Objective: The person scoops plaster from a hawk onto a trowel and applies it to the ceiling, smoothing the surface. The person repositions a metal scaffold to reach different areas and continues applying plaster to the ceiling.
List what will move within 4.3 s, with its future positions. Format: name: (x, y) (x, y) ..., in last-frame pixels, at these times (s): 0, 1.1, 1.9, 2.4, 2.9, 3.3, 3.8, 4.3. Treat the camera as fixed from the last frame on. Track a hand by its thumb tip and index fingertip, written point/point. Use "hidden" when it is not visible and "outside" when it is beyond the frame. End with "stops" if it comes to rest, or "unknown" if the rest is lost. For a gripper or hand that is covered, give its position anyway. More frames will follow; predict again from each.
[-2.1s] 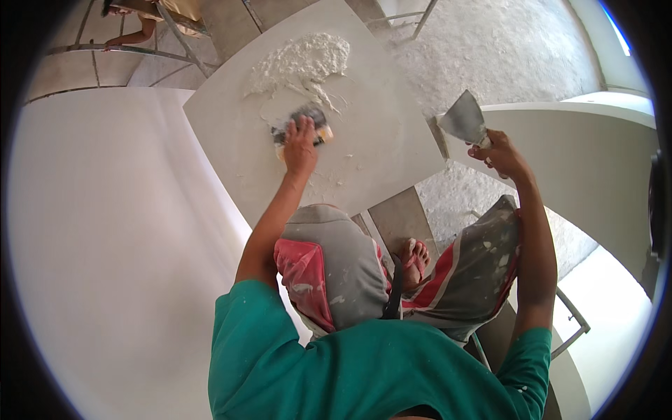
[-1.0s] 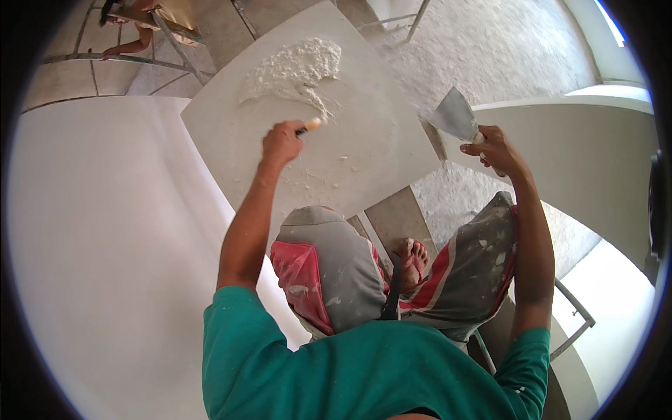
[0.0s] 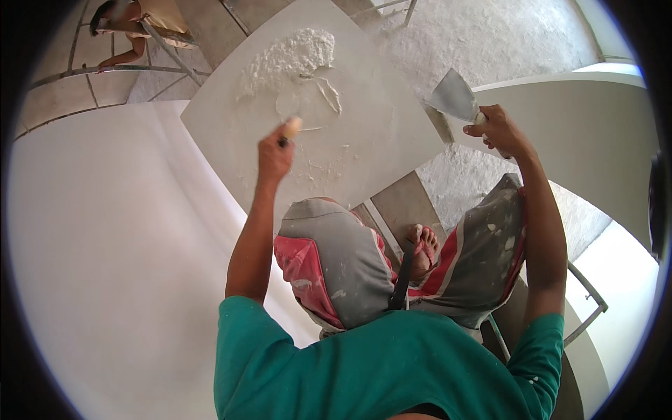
wide scraper with orange and black grip: (289, 130) (278, 79) (297, 110) (280, 129) (321, 115) (289, 95) (307, 136) (292, 113)
metal putty knife: (458, 100) (390, 93) (343, 100) (325, 92) (332, 97) (361, 74) (386, 56) (403, 55)
left hand: (289, 144)/(289, 128) (278, 91)/(262, 70) (307, 126)/(304, 110) (266, 144)/(271, 118) (313, 138)/(312, 117) (276, 115)/(278, 95) (290, 140)/(302, 128) (282, 120)/(292, 108)
right hand: (467, 131)/(471, 128) (410, 122)/(409, 84) (372, 123)/(362, 91) (347, 111)/(337, 84) (349, 117)/(350, 117) (371, 95)/(379, 94) (401, 81)/(410, 83) (415, 80)/(423, 81)

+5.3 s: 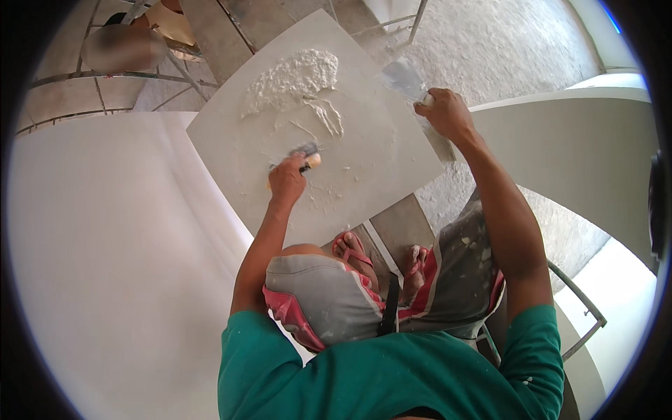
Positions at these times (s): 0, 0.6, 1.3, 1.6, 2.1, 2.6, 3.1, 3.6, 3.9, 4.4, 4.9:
wide scraper with orange and black grip: (304, 156) (295, 112) (317, 159) (271, 129) (304, 130) (256, 123) (283, 128) (294, 146) (314, 128) (329, 157) (255, 125)
metal putty knife: (407, 80) (404, 81) (411, 83) (408, 84) (404, 88) (345, 121) (337, 117) (344, 102) (368, 84) (389, 77) (348, 103)
left hand: (293, 165)/(303, 153) (287, 132)/(295, 120) (318, 171)/(327, 154) (264, 144)/(268, 127) (299, 142)/(304, 133) (258, 137)/(243, 122) (293, 147)/(284, 130) (286, 162)/(294, 135) (302, 141)/(312, 124) (320, 163)/(332, 154) (259, 148)/(238, 124)
right hand: (419, 107)/(426, 106) (419, 104)/(426, 102) (423, 109)/(430, 105) (423, 110)/(429, 105) (418, 112)/(425, 108) (370, 141)/(376, 134) (362, 138)/(366, 129) (363, 125)/(370, 111) (385, 110)/(394, 97) (407, 104)/(413, 93) (375, 125)/(376, 113)

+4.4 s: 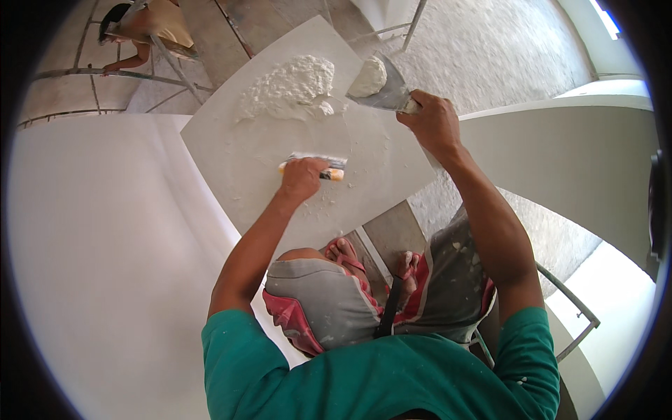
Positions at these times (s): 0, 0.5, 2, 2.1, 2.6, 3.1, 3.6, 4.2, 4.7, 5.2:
wide scraper with orange and black grip: (323, 166) (252, 131) (276, 139) (263, 137) (295, 153) (254, 127) (284, 151) (223, 311) (229, 272) (306, 191)
metal putty knife: (385, 87) (345, 112) (377, 96) (367, 101) (340, 119) (343, 116) (355, 118) (518, 285) (607, 340) hidden
left hand: (314, 171)/(326, 163) (256, 155)/(235, 130) (271, 159)/(274, 150) (261, 154)/(261, 143) (289, 163)/(295, 135) (264, 152)/(249, 136) (272, 171)/(274, 145) (225, 320)/(222, 310) (227, 283)/(228, 267) (366, 216)/(365, 210)
right hand: (402, 114)/(408, 103) (371, 134)/(372, 122) (397, 122)/(402, 112) (387, 127)/(392, 116) (361, 141)/(362, 128) (365, 140)/(369, 129) (374, 145)/(379, 130) (513, 331)/(531, 312) (586, 384)/(591, 369) unknown

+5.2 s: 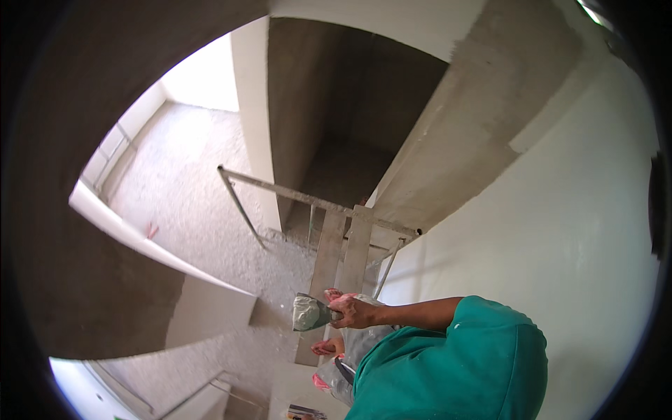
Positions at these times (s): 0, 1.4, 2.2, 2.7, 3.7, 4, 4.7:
wide scraper with orange and black grip: (306, 413) (347, 228) (441, 192) (438, 175) (530, 9) outside hidden
metal putty knife: (313, 313) (410, 215) (457, 198) (450, 210) (456, 283) (458, 273) (458, 254)
left hand: (301, 402)/(301, 400) (338, 227)/(338, 224) (431, 190)/(432, 188) (430, 177)/(431, 177) (531, 11)/(525, 6) unknown
right hand: (333, 324)/(326, 313) (407, 234)/(408, 237) (452, 202)/(459, 187) (456, 227)/(459, 219) (446, 295)/(449, 298) (447, 282)/(450, 286) (450, 267)/(452, 269)

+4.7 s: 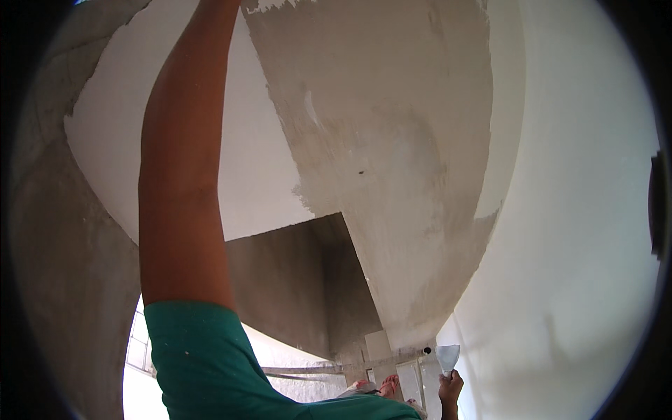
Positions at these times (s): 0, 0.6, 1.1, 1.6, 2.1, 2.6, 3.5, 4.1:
wide scraper with orange and black grip: hidden hidden (325, 189) (331, 199) (335, 206) (339, 212) (333, 208) (329, 204)
metal putty knife: (447, 359) (462, 377) (462, 378) (444, 361) (457, 371) (468, 385) (450, 365) (464, 373)
left hand: outside (288, 67)/(308, 40) (320, 201)/(337, 181) outside (287, 81)/(301, 50) (339, 226)/(349, 206) outside (329, 218)/(341, 195)
right hand: (441, 377)/(446, 376) (455, 395)/(459, 394) (455, 395)/(460, 396) (439, 379)/(444, 378) (452, 389)/(456, 387) (462, 402)/(466, 402) (445, 383)/(449, 381) (458, 391)/(463, 389)

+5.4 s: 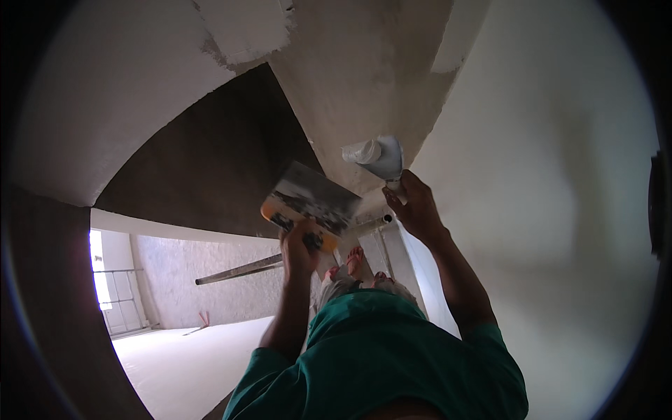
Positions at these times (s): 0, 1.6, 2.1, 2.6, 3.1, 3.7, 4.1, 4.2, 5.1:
wide scraper with orange and black grip: (311, 205) hidden (208, 37) (179, 2) (205, 36) (229, 69) (234, 93) (208, 37) hidden
metal putty knife: (384, 161) (400, 230) (416, 236) (419, 238) (411, 238) (428, 244) (433, 248) (423, 243) (410, 222)
right hand: (388, 195)/(389, 178) (402, 248)/(405, 246) (417, 256)/(421, 254) (419, 258)/(423, 258) (409, 260)/(413, 259) (427, 266)/(430, 266) (429, 269)/(433, 270) (422, 263)/(425, 264) (408, 245)/(412, 246)

